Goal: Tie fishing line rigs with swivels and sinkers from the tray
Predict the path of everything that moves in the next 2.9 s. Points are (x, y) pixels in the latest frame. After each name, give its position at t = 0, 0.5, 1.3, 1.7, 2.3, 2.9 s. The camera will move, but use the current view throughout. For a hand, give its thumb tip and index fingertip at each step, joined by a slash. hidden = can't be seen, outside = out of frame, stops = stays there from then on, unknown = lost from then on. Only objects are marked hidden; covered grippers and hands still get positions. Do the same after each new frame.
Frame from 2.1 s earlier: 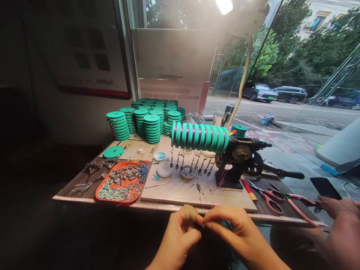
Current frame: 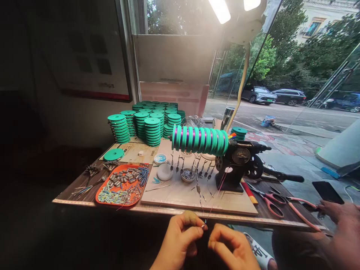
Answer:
fishing line rig with sinker: (199, 189) (197, 189) (198, 190) (184, 192) (169, 182) (182, 191)
left hand: (204, 230)/(204, 229) (202, 232)/(203, 229) (212, 218)/(207, 229) (188, 225)/(178, 231) (166, 197)/(161, 204) (174, 215)/(177, 220)
right hand: (210, 239)/(214, 253) (213, 232)/(218, 247) (218, 207)/(219, 217) (204, 221)/(200, 223) (162, 221)/(158, 226) (193, 220)/(194, 217)

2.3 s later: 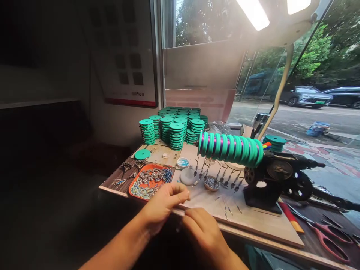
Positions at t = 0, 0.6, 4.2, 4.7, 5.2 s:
fishing line rig with sinker: (196, 183) (208, 194) hidden hidden (210, 206)
pink-handled pliers: (353, 238) (353, 238) hidden outside (355, 243)
red and yellow stick tool: (290, 217) (290, 217) (290, 217) (290, 217) (202, 228)
left hand: (195, 197)/(189, 202) (200, 216)/(203, 222) unknown
right hand: (189, 219)/(184, 223) (221, 225)/(222, 223) unknown

